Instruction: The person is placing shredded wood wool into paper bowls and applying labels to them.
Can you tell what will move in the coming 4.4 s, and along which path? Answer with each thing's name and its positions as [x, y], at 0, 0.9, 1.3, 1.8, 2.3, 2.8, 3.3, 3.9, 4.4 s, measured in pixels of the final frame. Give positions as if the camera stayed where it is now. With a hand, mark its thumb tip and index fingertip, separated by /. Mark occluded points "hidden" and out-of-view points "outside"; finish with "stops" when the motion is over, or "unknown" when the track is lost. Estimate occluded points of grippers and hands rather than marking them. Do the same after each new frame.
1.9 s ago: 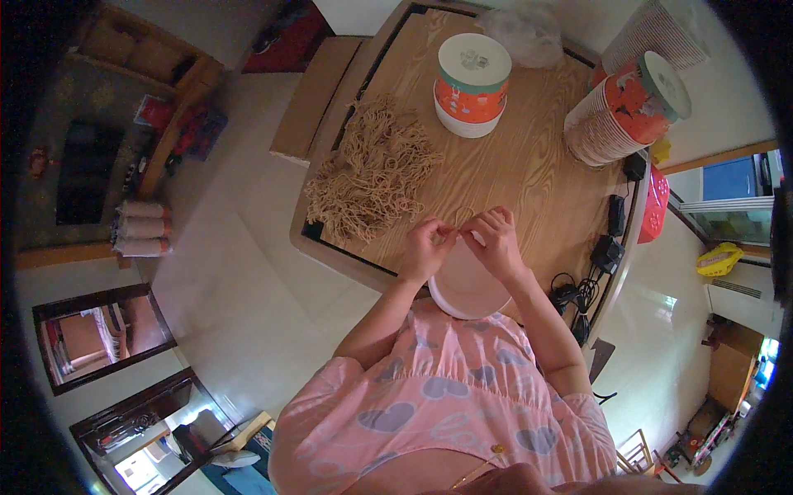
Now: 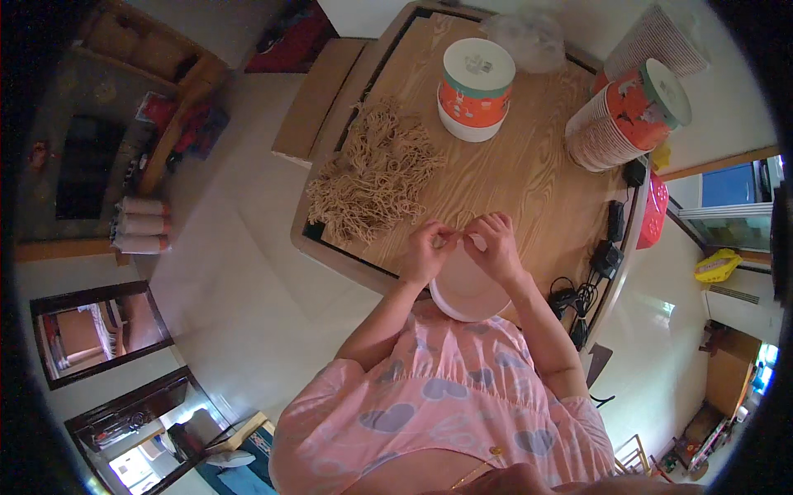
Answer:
short tan twine piece: [462, 228] [462, 225] [461, 225] [460, 227] [464, 225] [460, 212] [506, 210] [561, 198] [548, 186]
short tan twine piece: hidden hidden hidden hidden hidden hidden hidden [421, 178] [470, 173]
left hand: [455, 235]/[450, 234] [453, 235]/[449, 232] [452, 233]/[448, 230] [450, 230]/[445, 221] [458, 230]/[451, 215] [450, 212]/[446, 199] [496, 214]/[500, 205] [401, 176]/[402, 172] [469, 194]/[465, 191]
right hand: [469, 240]/[472, 233] [469, 238]/[471, 232] [469, 236]/[472, 229] [470, 238]/[472, 233] [474, 249]/[474, 247] [504, 215]/[502, 214] [518, 190]/[515, 193] [556, 194]/[554, 195] [480, 171]/[467, 172]

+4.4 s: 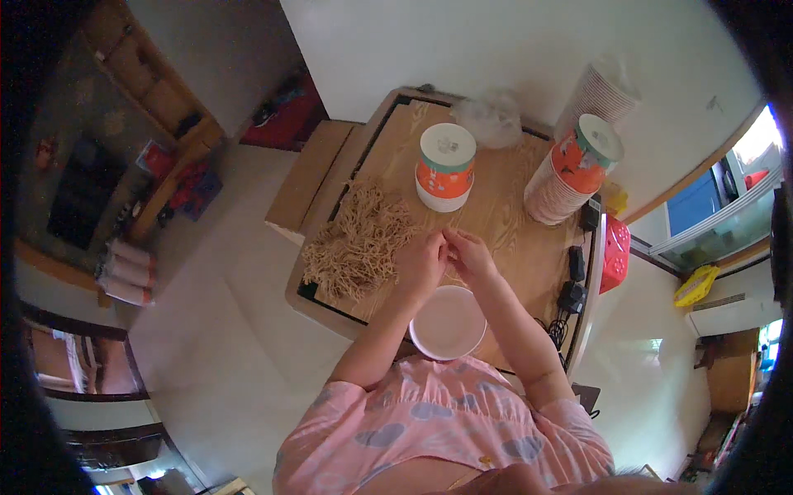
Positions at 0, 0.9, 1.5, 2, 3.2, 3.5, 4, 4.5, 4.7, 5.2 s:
short tan twine piece: [442, 231] [463, 215] [466, 217] [478, 236] [488, 230] [487, 233] [483, 242] [478, 235] [481, 239] [467, 255]
left hand: [442, 247]/[439, 245] [453, 214]/[452, 210] [453, 208]/[451, 212] [432, 212]/[434, 211] [480, 225]/[487, 227] [482, 229]/[489, 225] [476, 237]/[482, 235] [465, 233]/[471, 232] [477, 234]/[483, 234] [457, 251]/[461, 252]
right hand: [450, 229]/[440, 231] [457, 220]/[455, 226] [468, 220]/[466, 220] [487, 225]/[486, 220] [500, 221]/[497, 217] [498, 220]/[496, 215] [497, 220]/[495, 215] [491, 231]/[488, 226] [489, 234]/[484, 227] [503, 237]/[499, 229]

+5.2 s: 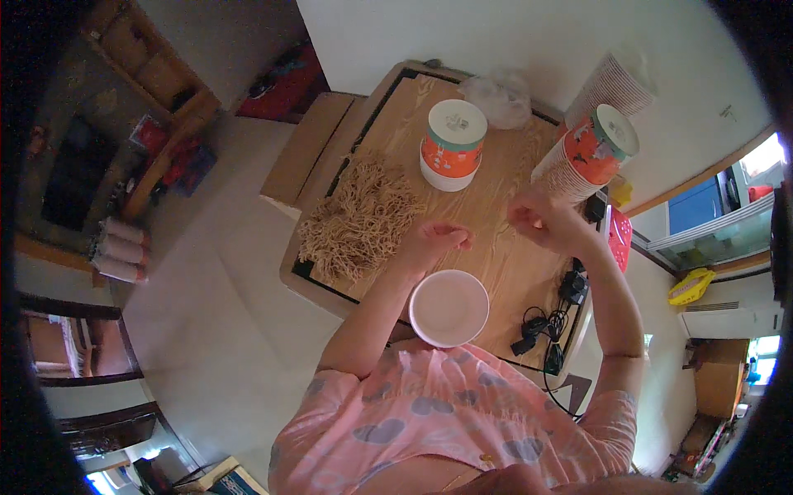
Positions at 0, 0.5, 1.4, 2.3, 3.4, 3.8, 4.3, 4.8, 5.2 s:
short tan twine piece: [475, 240] [476, 231] [488, 250] [489, 240] [477, 238] [475, 243] stops
left hand: [465, 236]/[469, 236] [470, 234]/[468, 228] [469, 246]/[477, 255] [469, 246]/[470, 247] [468, 241]/[470, 237] [466, 242]/[468, 240] stops
right hand: [514, 225]/[511, 216] [471, 239]/[469, 217] [502, 244]/[500, 239] [498, 244]/[498, 241] [487, 239]/[489, 235] [484, 245]/[486, 240] [486, 247]/[485, 242] stops

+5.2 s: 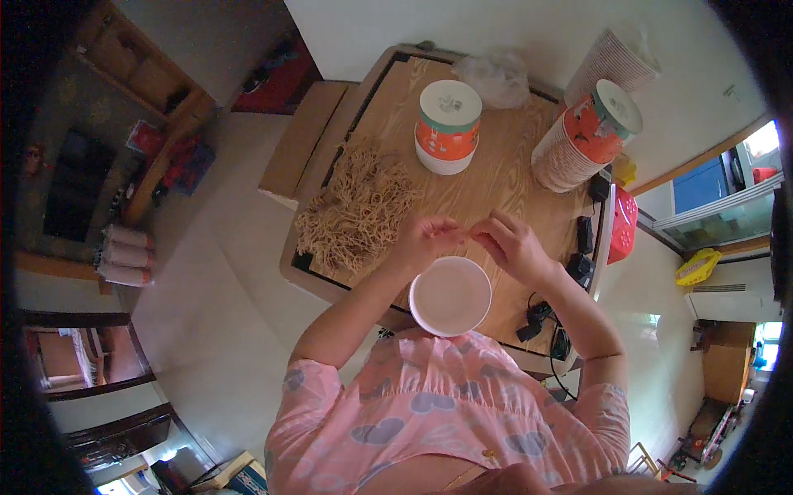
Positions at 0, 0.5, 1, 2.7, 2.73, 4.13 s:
paper bowl with white interior: [450, 296] [450, 296] [451, 297] [459, 301] stops
short tan twine piece: [470, 235] [468, 237] [508, 220] [429, 280] [429, 280] [432, 269]
left hand: [462, 235]/[464, 233] [456, 246]/[460, 238] [426, 266]/[423, 250] [420, 282]/[427, 273] [420, 282]/[427, 273] [431, 266]/[431, 265]
right hand: [479, 238]/[479, 232] [473, 240]/[475, 238] [511, 221]/[510, 222] [435, 283]/[431, 286] [435, 283]/[431, 287] [436, 272]/[439, 268]

